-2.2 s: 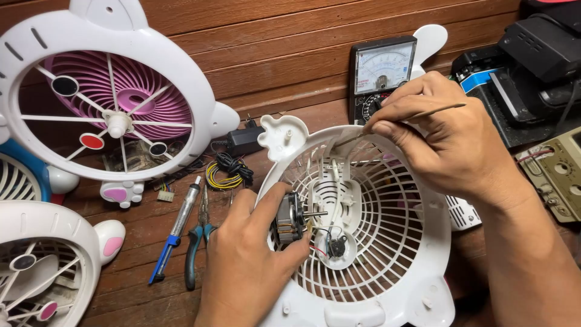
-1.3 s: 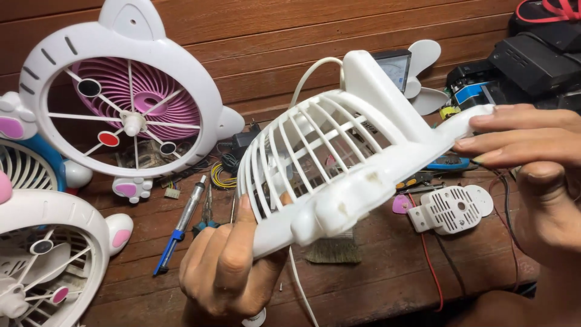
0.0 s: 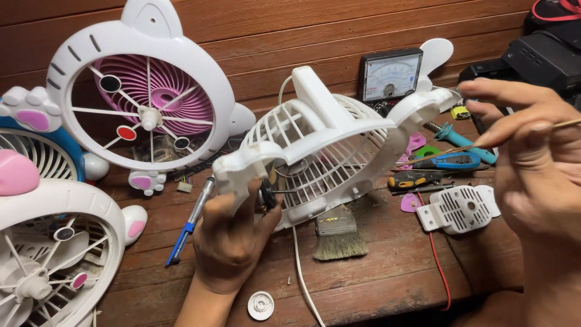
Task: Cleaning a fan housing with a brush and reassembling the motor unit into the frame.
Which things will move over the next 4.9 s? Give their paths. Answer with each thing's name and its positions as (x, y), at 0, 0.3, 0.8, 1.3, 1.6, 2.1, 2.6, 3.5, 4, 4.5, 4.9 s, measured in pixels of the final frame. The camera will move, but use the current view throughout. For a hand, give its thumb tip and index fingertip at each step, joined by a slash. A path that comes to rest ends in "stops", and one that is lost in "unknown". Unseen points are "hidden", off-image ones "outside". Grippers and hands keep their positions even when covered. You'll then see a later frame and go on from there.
white fan rear housing with wired motor: (322, 154) (296, 163) (317, 200) (314, 201) (315, 200) (313, 201) (304, 194) (291, 206) (265, 185) (273, 197) (288, 197)
thin wooden stick: (490, 144) (516, 129) (477, 150) (483, 116) (421, 151) (450, 139) (462, 141) hidden hidden hidden hidden
paintbrush with red-tipped handle: (337, 227) (337, 227) hidden hidden hidden hidden hidden hidden hidden (409, 162) (516, 169)
left hand: (278, 197)/(252, 180) (268, 189)/(238, 170) (288, 219)/(259, 188) (285, 227)/(258, 191) (290, 230)/(259, 192) (289, 230)/(259, 194) (285, 229)/(253, 193) (264, 233)/(241, 200) (238, 223)/(212, 192) (242, 231)/(217, 198) (261, 227)/(235, 200)
right hand: (540, 122)/(485, 137) (481, 126)/(448, 141) (519, 126)/(473, 144) (502, 117)/(481, 107) (408, 141)/(393, 126) (441, 130)/(423, 127) (441, 132)/(422, 137) (433, 176)/(402, 144) (362, 218)/(352, 180) (403, 165)/(411, 152) (550, 170)/(549, 154)

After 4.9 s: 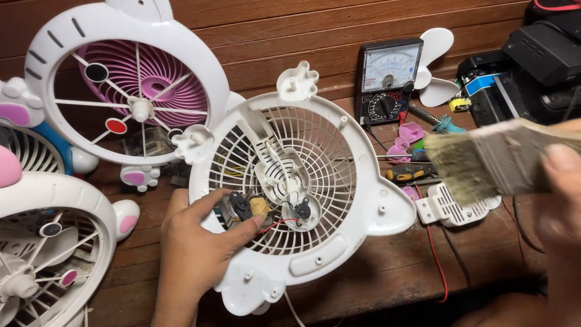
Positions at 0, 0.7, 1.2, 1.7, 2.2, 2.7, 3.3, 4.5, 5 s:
white fan rear housing with wired motor: (286, 189) (290, 184) (294, 190) (335, 227) (335, 226) (331, 217) (329, 219) (349, 227) (359, 232)
paintbrush with red-tipped handle: (517, 159) (494, 205) (473, 221) (441, 177) (336, 186) (368, 134) (368, 127) hidden (397, 187)
left hand: (259, 220)/(232, 192) (264, 216)/(236, 192) (269, 221)/(241, 191) (304, 248)/(283, 210) (311, 246)/(286, 214) (311, 241)/(286, 216) (308, 244)/(284, 214) (314, 256)/(288, 218) (324, 262)/(297, 226)
right hand: (550, 160)/(549, 145) (534, 209)/(527, 206) (487, 221)/(496, 199) (434, 190)/(422, 175) (346, 212)/(337, 205) (347, 191)/(346, 165) (365, 186)/(354, 151) unknown

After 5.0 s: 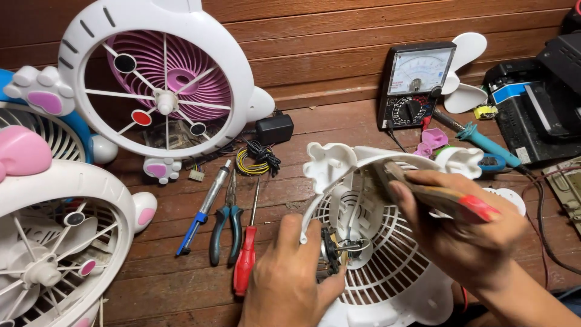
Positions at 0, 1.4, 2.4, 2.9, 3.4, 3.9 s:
white fan rear housing with wired motor: (381, 236) (373, 229) stops
paintbrush with red-tipped handle: (427, 193) (386, 216) (387, 205) (424, 187) (468, 187) (385, 205)
right hand: (402, 191)/(413, 179) (369, 207)/(371, 200) (375, 194)/(377, 195) (392, 179)/(397, 171) (450, 166)/(456, 171) (376, 196)/(381, 205)

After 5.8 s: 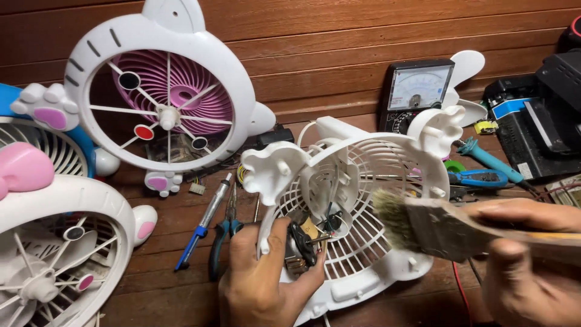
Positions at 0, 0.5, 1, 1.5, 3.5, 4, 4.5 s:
white fan rear housing with wired motor: (350, 211) (362, 205) (367, 212) (367, 213) (356, 205) (349, 206) (312, 181)
paintbrush with red-tipped handle: (472, 232) (408, 212) (393, 212) (421, 206) (495, 261) (495, 251) (493, 238)
left hand: (318, 243)/(287, 222) (319, 248)/(295, 239) (325, 248)/(299, 236) (324, 244)/(297, 221) (316, 275)/(291, 264) (270, 244)/(250, 258) (286, 218)/(240, 214)
right hand: (510, 244)/(491, 209) (380, 222)/(383, 197) (388, 210)/(387, 203) (396, 207)/(392, 190) (561, 248)/(533, 248) unknown

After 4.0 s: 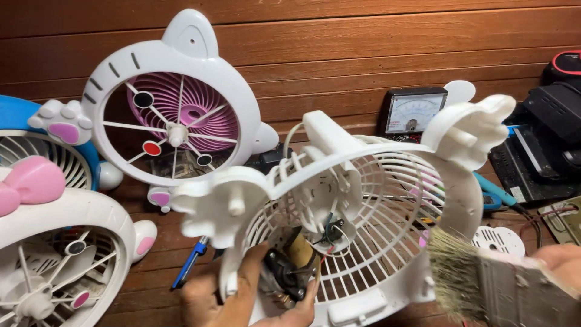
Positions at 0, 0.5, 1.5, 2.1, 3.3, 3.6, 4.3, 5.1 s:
white fan rear housing with wired motor: (350, 223) (316, 197) (314, 178) (304, 178) (303, 176) (320, 188) (323, 188) (312, 190)
paintbrush with red-tipped handle: (491, 270) (489, 256) (466, 250) (451, 265) (415, 260) (460, 237) (392, 249) (415, 223)
left hand: (272, 259)/(252, 273) (290, 233)/(247, 227) (291, 215)/(251, 212) (284, 208)/(246, 201) (287, 210)/(249, 199) (300, 217)/(268, 204) (300, 215)/(270, 202) (293, 215)/(266, 197)

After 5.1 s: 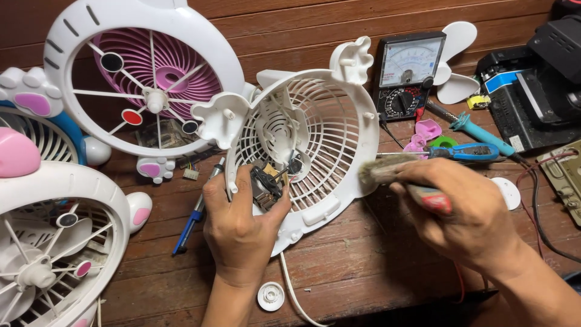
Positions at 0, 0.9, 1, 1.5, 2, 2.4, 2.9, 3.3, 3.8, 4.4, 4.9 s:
white fan rear housing with wired motor: (300, 153) (285, 139) (285, 136) (292, 143) (286, 138) (286, 141) (287, 149) (281, 158) (289, 160) (310, 165) (341, 141)
paintbrush with red-tipped handle: (407, 180) (407, 185) (422, 176) (405, 204) (477, 181) (475, 182) (505, 175) (450, 228) (446, 233) (449, 228) (482, 225)
left hand: (282, 180)/(251, 163) (269, 177)/(231, 162) (268, 175)/(230, 162) (273, 175)/(234, 161) (270, 175)/(228, 161) (270, 175)/(228, 163) (270, 182)/(231, 166) (244, 192)/(248, 195) (267, 199)/(227, 168) (288, 205)/(242, 167) (170, 233)/(203, 135)
right hand: (399, 194)/(401, 178) (398, 192)/(401, 184) (408, 183)/(412, 177) (397, 211)/(395, 199) (455, 189)/(457, 187) (455, 173)/(462, 169) (521, 141)/(503, 151) (437, 205)/(419, 197) (428, 217)/(409, 204) (433, 194)/(422, 187) (473, 192)/(455, 190)

